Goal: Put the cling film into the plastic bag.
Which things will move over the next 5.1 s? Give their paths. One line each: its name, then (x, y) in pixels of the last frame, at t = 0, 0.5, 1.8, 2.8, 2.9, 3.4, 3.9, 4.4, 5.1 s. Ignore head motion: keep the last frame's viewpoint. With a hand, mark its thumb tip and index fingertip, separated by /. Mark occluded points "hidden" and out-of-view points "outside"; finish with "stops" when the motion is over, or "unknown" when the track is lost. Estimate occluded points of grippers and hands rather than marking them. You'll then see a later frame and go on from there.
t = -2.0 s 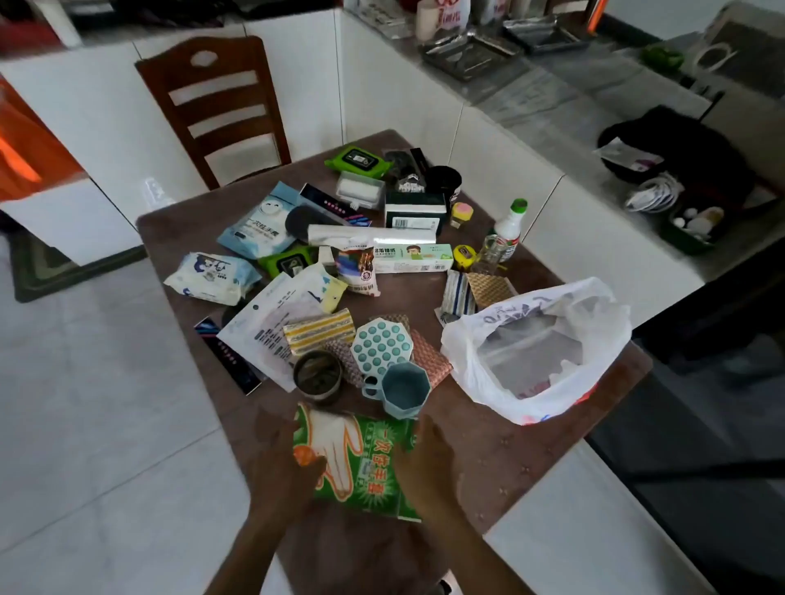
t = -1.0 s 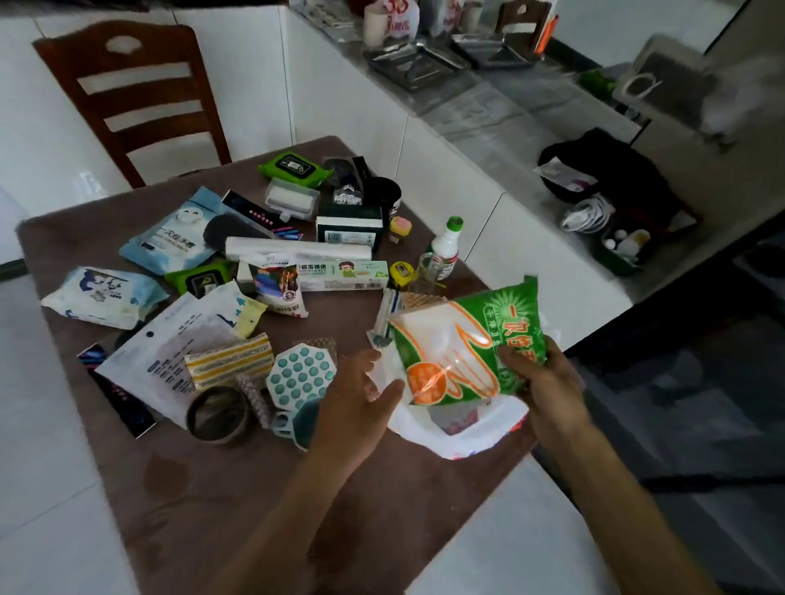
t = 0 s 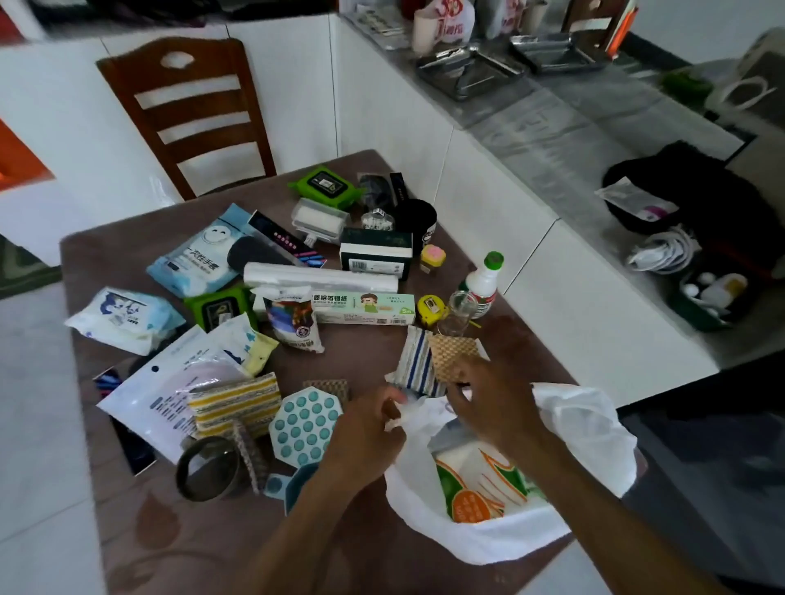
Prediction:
white plastic bag: (509, 472) (500, 464) (497, 466) (498, 447) (497, 449) (497, 450) (486, 451) (488, 447) (479, 454)
long white and green foil box: (352, 308) (342, 308) (500, 428) (464, 415) stops
cling film roll: (321, 280) (321, 280) (321, 280) (321, 280) (321, 280) (319, 287) (479, 211) (490, 412) (472, 452)
left hand: (400, 424)/(408, 408) (386, 427)/(391, 416) (394, 433)/(406, 411) (360, 412)/(375, 399) (355, 406)/(370, 393) (350, 396)/(366, 389) (369, 404)/(382, 391) (378, 433)/(400, 401) (370, 437)/(388, 408)
right hand: (447, 380)/(451, 371) (396, 317)/(394, 291) (590, 444)/(566, 405) (428, 314)/(424, 309) (397, 305)/(391, 288) (367, 306)/(369, 281) (473, 325)/(496, 296) (547, 441)/(532, 391) (529, 463)/(526, 441)

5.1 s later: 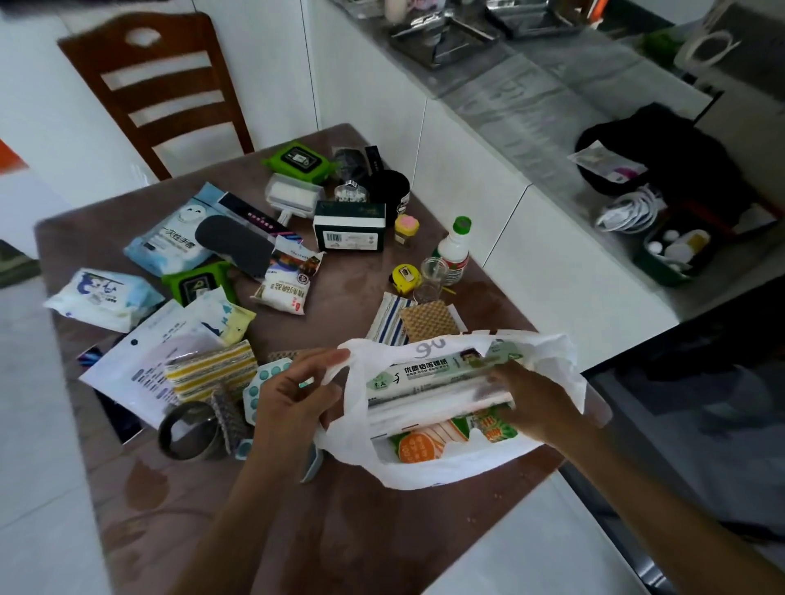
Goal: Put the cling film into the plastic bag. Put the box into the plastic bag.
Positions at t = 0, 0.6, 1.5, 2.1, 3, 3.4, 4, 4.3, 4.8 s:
white plastic bag: (451, 410) (456, 397) (465, 399) (465, 399) (465, 399) (466, 401) (461, 408) (468, 426) (465, 435)
cling film roll: (442, 406) (444, 409) (383, 425) stops
dark green and white box: (350, 226) (350, 226) (350, 226) (339, 225) (455, 388) (408, 405) (424, 453) (420, 467) (427, 454)
left hand: (335, 389)/(348, 358) (322, 368)/(329, 343) (269, 296)/(266, 273) (302, 265)/(301, 249) (324, 407)/(314, 384) (321, 417)/(325, 432) (318, 408)/(321, 422) (337, 422)/(335, 427) (359, 388)/(354, 377)
right hand: (496, 414)/(494, 395) (482, 402)/(487, 371) (333, 278)/(333, 264) (354, 245)/(347, 204) (463, 437)/(458, 373) (428, 451)/(423, 377) (424, 480)/(407, 419) (400, 457)/(397, 430) (414, 320)/(405, 310)

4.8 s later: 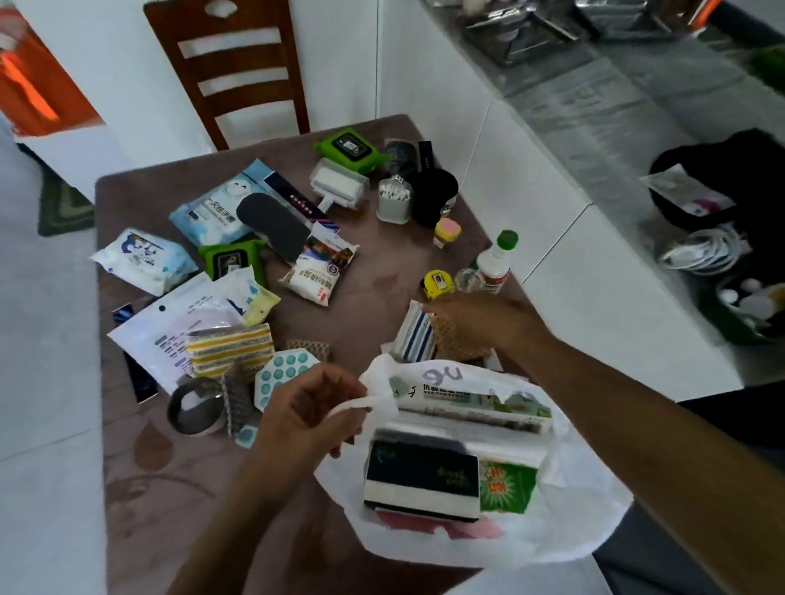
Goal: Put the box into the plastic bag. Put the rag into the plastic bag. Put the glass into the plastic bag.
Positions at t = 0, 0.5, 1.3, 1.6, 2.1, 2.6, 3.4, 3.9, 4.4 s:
white plastic bag: (472, 464) (481, 469) (472, 448) (481, 440) (480, 445) (470, 464) (463, 462) stops
blue-striped and tan rags: (435, 335) (419, 337) (524, 398) (425, 399) (456, 425) (459, 370) stops
white packet with dark green item: hidden (454, 336) (454, 336) (454, 336) (454, 336) (454, 336) (414, 338) (409, 342) (472, 257)
left hand: (364, 406)/(361, 392) (359, 390)/(352, 382) (366, 404)/(360, 396) (346, 422)/(337, 391) (360, 405)/(350, 386) (391, 397)/(380, 384) (369, 379)/(359, 367) (367, 379)/(359, 368) (355, 369)/(362, 366)
right hand: (438, 334)/(431, 320) (419, 339)/(427, 332) (528, 440)/(554, 424) (418, 449)/(434, 414) (450, 455)/(454, 433) (450, 334)/(444, 326) (437, 343)/(432, 330) (432, 339)/(433, 333) (513, 260)/(513, 256)

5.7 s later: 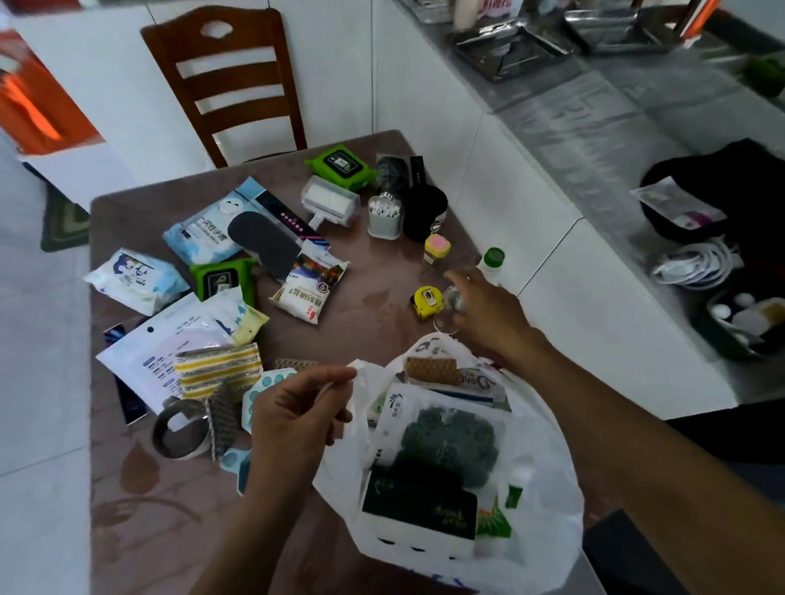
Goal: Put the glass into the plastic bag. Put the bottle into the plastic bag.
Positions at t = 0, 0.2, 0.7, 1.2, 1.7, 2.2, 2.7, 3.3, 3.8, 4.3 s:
white plastic bag: (451, 466) (449, 458) (447, 481) (438, 526) (446, 507) (433, 449) (475, 449) (460, 459) (451, 514) (450, 486)
small clear glass: (450, 309) (448, 315) (488, 400) (502, 468) (498, 481) (487, 458) stops
white bottle with green cap: (489, 266) (489, 266) (489, 266) (489, 266) (489, 266) (489, 266) (489, 266) (524, 291) (387, 439) (404, 466)
left hand: (338, 384)/(350, 374) (322, 385)/(335, 374) (339, 396)/(354, 387) (322, 408)/(338, 403) (303, 393)/(317, 386) (250, 422)/(258, 434) (330, 386)/(341, 375) (287, 383)/(294, 378) (270, 398)/(279, 406) (289, 378)/(302, 387)
right hand: (451, 313)/(448, 277) (444, 321)/(447, 303) (482, 423)/(472, 372) (498, 496)/(499, 465) (508, 516)/(523, 460) (574, 438)/(550, 380) (487, 274)/(489, 245) (563, 268)/(573, 269) (414, 426)/(421, 429) (425, 335)/(423, 343)

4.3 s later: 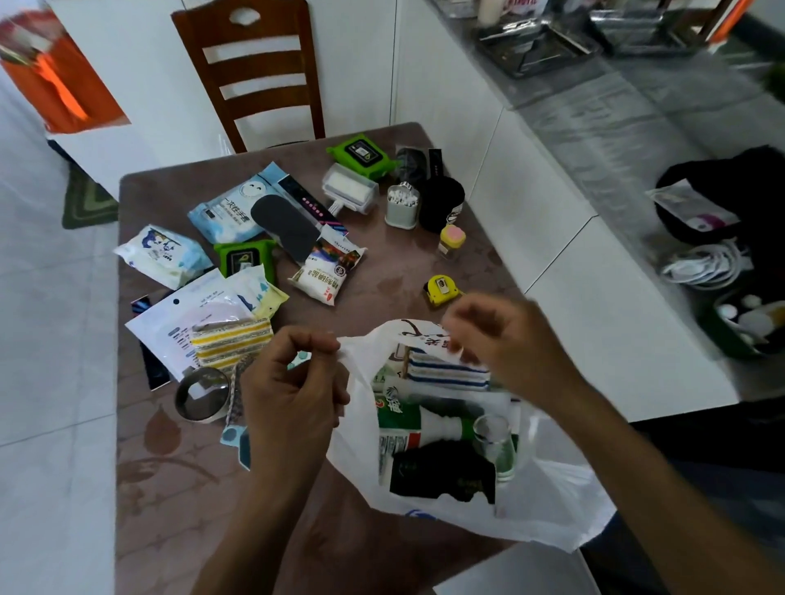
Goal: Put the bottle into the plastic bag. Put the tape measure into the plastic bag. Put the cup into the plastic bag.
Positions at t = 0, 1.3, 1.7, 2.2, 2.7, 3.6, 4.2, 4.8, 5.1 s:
white plastic bag: (469, 436) (465, 435) (443, 436) (463, 358) (468, 386) (472, 375) (472, 375) (462, 370) (451, 378)
yellow tape measure: (442, 291) (400, 386) (408, 316) stops
blue octagonal cup: (240, 443) (240, 443) (240, 443) (240, 443) (240, 443) (276, 448) (481, 335) (405, 362) (380, 387)
left hand: (319, 342)/(333, 348) (309, 362)/(317, 366) (342, 409)/(318, 379) (305, 299)/(335, 312) (353, 357)/(363, 358) (292, 450)/(267, 385) (397, 366)/(380, 349) (327, 377)/(333, 369) (297, 415)/(301, 394)
right hand: (444, 310)/(442, 319) (374, 397)/(391, 371) (541, 434)/(572, 380) (624, 323)/(603, 327) (465, 377)/(461, 359) (309, 508)/(314, 420) (455, 351)/(500, 307) (376, 396)/(423, 346) (378, 390)/(395, 365)

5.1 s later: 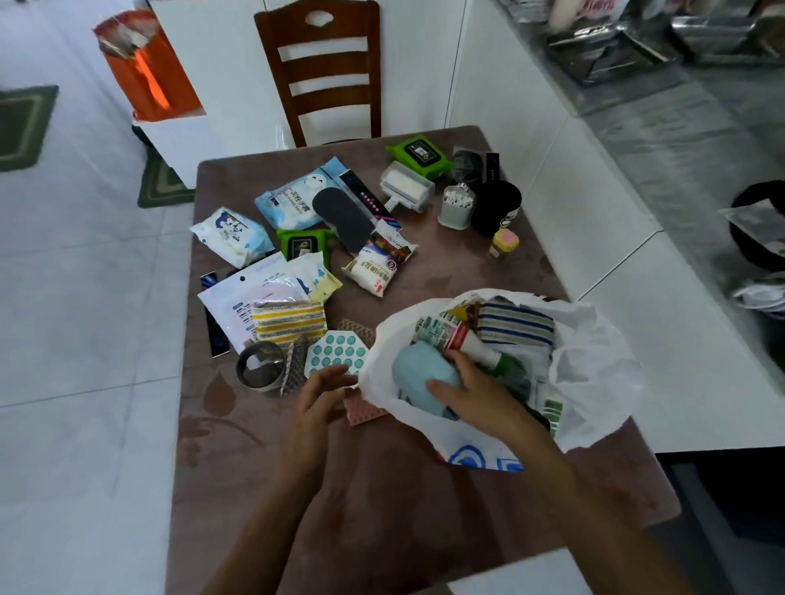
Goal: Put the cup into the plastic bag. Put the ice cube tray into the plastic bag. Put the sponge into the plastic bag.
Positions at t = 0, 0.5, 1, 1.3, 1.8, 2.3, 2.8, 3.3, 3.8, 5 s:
white and teal ice cube tray: (336, 357) (336, 362) (343, 354) (334, 382) (515, 338) (502, 368) stops
purple-grey woven sponge: (293, 364) (293, 364) (293, 364) (293, 364) (293, 364) (293, 364) (333, 376) (282, 412) (348, 347) (561, 315)
pink woven sponge: (364, 406) (364, 406) (364, 406) (364, 406) (364, 406) (364, 406) (364, 406) (339, 417) (423, 494) (549, 357)
left hand: (348, 392)/(353, 373) (364, 430)/(355, 390) (359, 366)/(335, 344) (322, 376)/(317, 361) (497, 317)/(502, 308) (439, 397)/(442, 389) (342, 415)/(336, 403) (261, 423)/(263, 419) (308, 365)/(315, 356) (427, 286)/(441, 296)
right hand: (425, 380)/(441, 358) (471, 377)/(481, 367) (482, 389)/(485, 383) (513, 385)/(514, 373) (638, 379)/(662, 320) (585, 363)/(609, 322) (421, 489)/(405, 470) (351, 448)/(350, 396) (455, 497)/(446, 478) (618, 338)/(613, 343)

